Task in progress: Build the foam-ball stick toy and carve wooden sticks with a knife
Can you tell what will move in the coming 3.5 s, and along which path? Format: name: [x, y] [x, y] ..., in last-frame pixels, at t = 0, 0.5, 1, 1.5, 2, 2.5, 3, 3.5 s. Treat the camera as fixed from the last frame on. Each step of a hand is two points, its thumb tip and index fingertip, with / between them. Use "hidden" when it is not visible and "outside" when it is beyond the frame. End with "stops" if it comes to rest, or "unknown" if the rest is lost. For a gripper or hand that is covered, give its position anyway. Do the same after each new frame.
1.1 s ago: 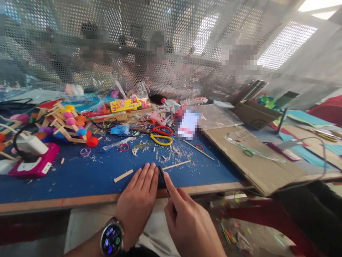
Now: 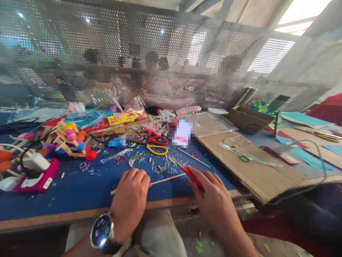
red utility knife: [192, 176] [183, 170] [192, 177] stops
thin wooden stick: [164, 180] [158, 185] [151, 189] [146, 189] [148, 189] stops
left hand: [146, 181]/[148, 189] [140, 187]/[142, 192] [134, 189]/[139, 196] [134, 191]/[137, 201] [133, 195]/[133, 205] [134, 194]/[133, 203] [136, 190]/[136, 201] [131, 188]/[139, 195]
right hand: [192, 177]/[187, 167] [177, 178]/[172, 177] [157, 184]/[153, 190] [149, 185]/[150, 196] [143, 188]/[144, 197] [144, 187]/[145, 198] [146, 185]/[145, 196] [153, 187]/[142, 187]

